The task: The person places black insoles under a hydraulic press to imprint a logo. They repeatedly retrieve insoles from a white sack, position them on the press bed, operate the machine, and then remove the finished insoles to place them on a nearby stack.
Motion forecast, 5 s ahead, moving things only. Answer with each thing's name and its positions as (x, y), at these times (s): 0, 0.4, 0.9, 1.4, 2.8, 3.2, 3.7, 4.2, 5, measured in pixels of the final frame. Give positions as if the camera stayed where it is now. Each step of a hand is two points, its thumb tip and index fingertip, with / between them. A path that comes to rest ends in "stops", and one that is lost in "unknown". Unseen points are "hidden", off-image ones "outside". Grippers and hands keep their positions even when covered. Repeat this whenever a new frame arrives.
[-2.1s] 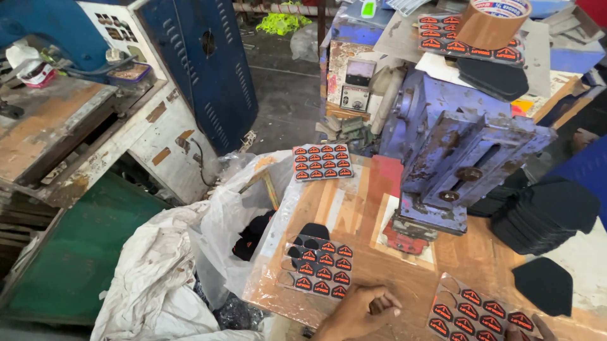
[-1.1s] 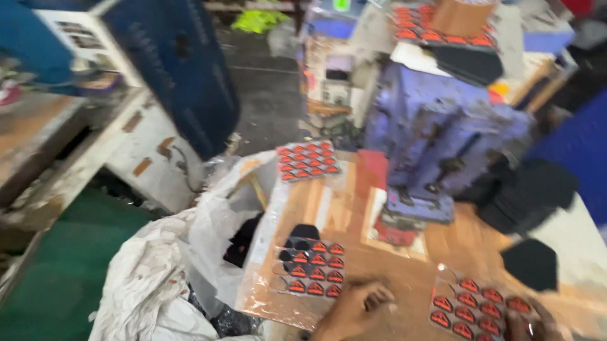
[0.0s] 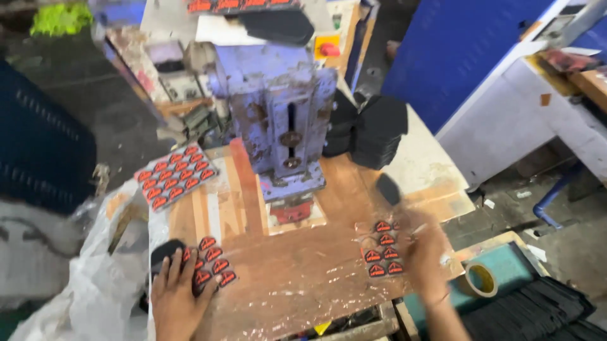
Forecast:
clear sheet of orange logo labels: (204, 265) (204, 265) (204, 265) (204, 265) (204, 265) (204, 265) (167, 312) (293, 273) (367, 236)
clear sheet of orange logo labels: (384, 249) (384, 249) (384, 249) (404, 247) (315, 206) stops
black fabric insole piece: (166, 257) (166, 257) (166, 257) (166, 257) (166, 257) (166, 257) (134, 296) (265, 252) (201, 254)
black fabric insole piece: (389, 190) (296, 245) (287, 221) (290, 215) (284, 219) stops
left hand: (218, 279)/(193, 249) (250, 277)/(215, 244) (287, 245)/(276, 215) (288, 247)/(277, 220) (285, 247)/(279, 221) (286, 246)/(279, 222) (160, 312)/(141, 308) (267, 254)/(253, 230) (226, 273)/(232, 254)
right hand: (398, 226)/(395, 213) (311, 313)/(314, 262) (304, 250)/(304, 213) (344, 258)/(343, 242) (330, 198)/(332, 191) (329, 198)/(331, 191) (369, 249)/(366, 233) (312, 257)/(304, 250) (386, 228)/(393, 214)

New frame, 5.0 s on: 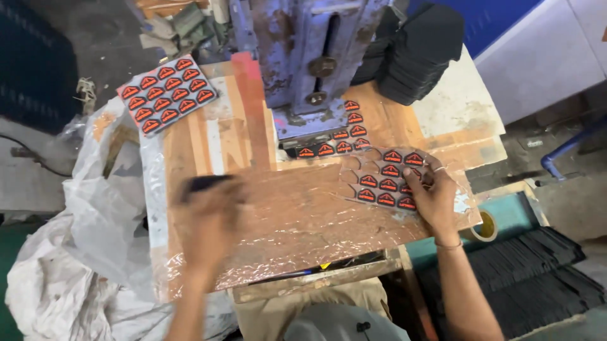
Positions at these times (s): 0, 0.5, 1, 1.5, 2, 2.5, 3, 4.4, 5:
clear sheet of orange logo labels: (387, 178) (407, 177) (412, 179) (412, 179) (412, 179) (448, 189) (319, 171) (319, 146) (318, 146)
clear sheet of orange logo labels: (337, 140) (326, 142) (278, 175) (188, 201) (188, 201) (188, 201) (188, 201) (188, 201) (204, 239)
black fabric insole piece: (302, 152) (293, 150) (242, 175) (147, 207) (147, 207) (147, 207) (147, 207) (147, 207) (167, 254)
black fabric insole piece: (433, 32) (433, 32) (436, 37) (304, 164) (300, 151) (300, 150) (299, 148) (304, 151) (299, 151)
left hand: (233, 205)/(240, 187) (286, 149)/(256, 115) (258, 186)/(242, 164) (242, 188)/(200, 157) (295, 179)/(285, 150) (295, 180)/(283, 153) (299, 191)/(284, 151) (295, 182)/(286, 156) (188, 264)/(168, 243)
right hand: (407, 170)/(417, 157) (425, 162)/(433, 145) (428, 74)/(438, 55) (316, 219)/(322, 175) (317, 180)/(315, 146) (459, 197)/(483, 189) (341, 179)/(337, 158) (337, 141)/(341, 119) (331, 230)/(334, 187)

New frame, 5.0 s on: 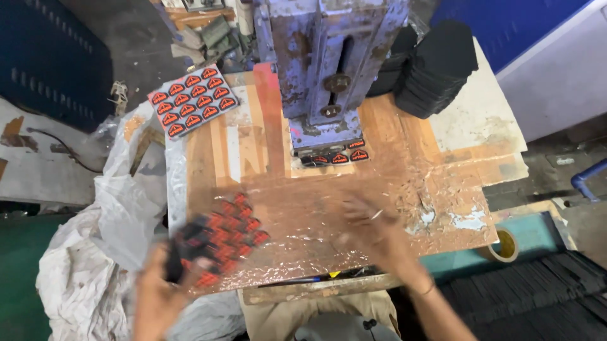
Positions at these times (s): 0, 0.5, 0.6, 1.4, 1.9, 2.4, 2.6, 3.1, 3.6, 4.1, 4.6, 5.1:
clear sheet of orange logo labels: (334, 155) (334, 155) (334, 155) (334, 155) (338, 151) (229, 202) (198, 204) stops
clear sheet of orange logo labels: (221, 239) (275, 270) (299, 229) (409, 181) (429, 192) (429, 192) (429, 192) (429, 192) (425, 191) (345, 190) (350, 138) (363, 133)
black fabric insole piece: (186, 251) (281, 195) (274, 198) hidden hidden hidden hidden hidden hidden hidden hidden hidden
black fabric insole piece: (316, 160) (316, 160) (316, 160) (316, 160) (316, 154) (202, 201) (176, 203) stops
black fabric insole piece: (450, 47) (450, 47) (450, 47) (450, 47) (450, 47) (417, 108) (327, 204) (321, 160) (321, 157) (322, 150) (322, 155) (323, 156)
left hand: (205, 262)/(187, 240) (282, 206)/(266, 182) (282, 212)/(254, 179) (167, 194)/(124, 184) (321, 153)/(311, 130) (218, 212)/(204, 199) (191, 212)/(132, 188) (314, 187)/(305, 155) (314, 187)/(302, 159) (316, 192)/(310, 171) (318, 188)/(304, 159) (318, 187)/(306, 157)
right hand: (343, 238)/(349, 196) (299, 297)/(283, 285) (332, 246)/(325, 238) (436, 181)/(450, 167) (453, 102)/(489, 63) (423, 161)/(444, 150) (333, 266)/(339, 224) (335, 187)/(334, 158) (420, 186)/(455, 168) (376, 206)/(374, 191) (363, 135)/(364, 125) (367, 132)/(367, 122)

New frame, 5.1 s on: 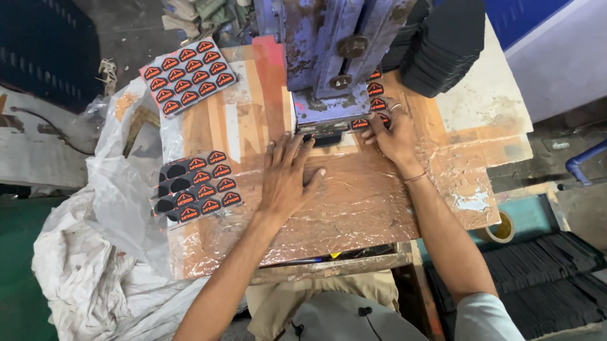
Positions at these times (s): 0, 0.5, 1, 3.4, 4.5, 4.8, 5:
clear sheet of orange logo labels: (197, 188) (197, 188) (191, 205) (407, 154) (402, 162) (404, 169) (417, 172)
clear sheet of orange logo labels: (366, 114) (365, 108) (370, 109) (370, 109) (325, 134) (302, 164) (273, 178)
black fabric insole piece: (175, 187) (175, 187) (161, 208) (153, 182) hidden hidden hidden
black fabric insole piece: (325, 138) (325, 136) (326, 133) (326, 133) (289, 142) (262, 178) (238, 191)
left hand: (322, 170)/(309, 139) (320, 172)/(309, 139) (186, 213)/(164, 209) (151, 198)/(138, 186) (304, 160)/(288, 113) (275, 188)/(262, 161) (248, 204)/(234, 178)
right hand: (372, 112)/(371, 102) (370, 111)/(372, 102) (393, 179)/(393, 164) (435, 155)/(438, 152) (424, 159)/(428, 154) (427, 168)/(433, 156) (447, 166)/(459, 150)

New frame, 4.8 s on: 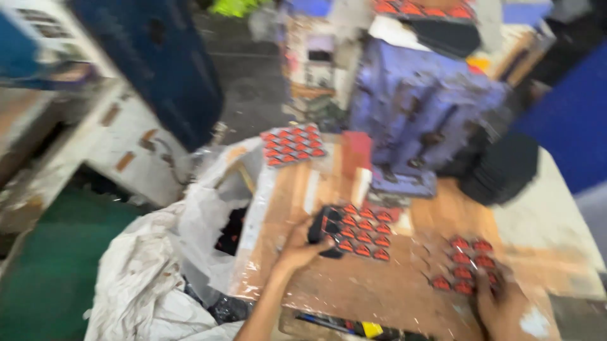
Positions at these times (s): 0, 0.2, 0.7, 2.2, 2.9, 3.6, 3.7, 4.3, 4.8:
clear sheet of orange logo labels: (457, 265) (470, 270) (476, 272) (476, 272) (427, 255) (407, 209) (408, 211) (410, 210) (413, 207)
clear sheet of orange logo labels: (358, 232) (331, 236) (308, 238) (281, 212) stops
black fabric insole piece: (325, 230) (303, 235) (279, 241) (253, 225) stops
black fabric insole piece: (512, 159) (512, 159) (515, 148) (381, 211) stops
left hand: (333, 243)/(328, 217) (307, 250)/(302, 224) (283, 248)/(281, 233) (369, 241)/(366, 210) (365, 242)/(366, 212) (367, 238)/(361, 209) (367, 238)/(362, 209) (368, 238)/(363, 209) (361, 242)/(359, 210)
right hand: (482, 272)/(490, 262) (504, 274)/(517, 262) (502, 175)/(516, 156) (380, 245)/(389, 219) (460, 272)/(452, 262) (417, 205)/(414, 207) (419, 204)/(415, 203) (420, 205)/(415, 196) (423, 208)/(421, 196)

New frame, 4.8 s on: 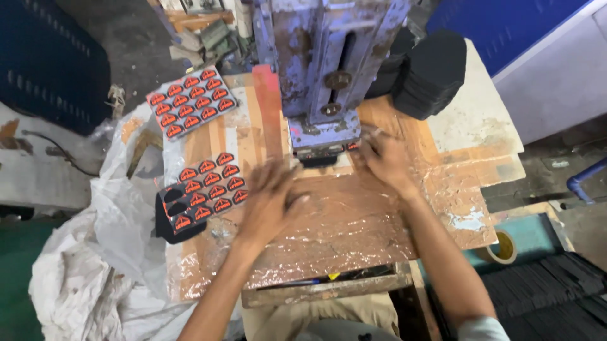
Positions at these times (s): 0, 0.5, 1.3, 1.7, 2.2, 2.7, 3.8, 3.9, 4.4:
clear sheet of orange logo labels: (204, 193) (216, 218) (326, 228) (319, 257) (399, 212) (418, 201) (430, 202) stops
black fabric insole piece: (176, 216) (190, 237) (288, 201) (313, 213) (159, 203) hidden hidden hidden hidden
black fabric insole piece: (438, 58) (438, 58) (438, 58) (438, 58) (438, 58) (438, 58) (322, 174) (314, 163) (318, 159)
left hand: (307, 198)/(297, 165) (206, 245)/(183, 230) (300, 217)/(278, 178) (297, 215)/(290, 213) (146, 223)/(149, 224) (295, 167)/(268, 130) (265, 198)/(241, 162) (303, 187)/(285, 152) (315, 195)/(305, 161)
right hand: (363, 144)/(358, 131) (364, 226)/(361, 201) (352, 233)/(348, 226) (353, 258)/(347, 247) (418, 200)/(438, 172) (440, 190)/(464, 168) (330, 233)/(336, 189) (327, 205)/(333, 164) (332, 192)/(332, 158)

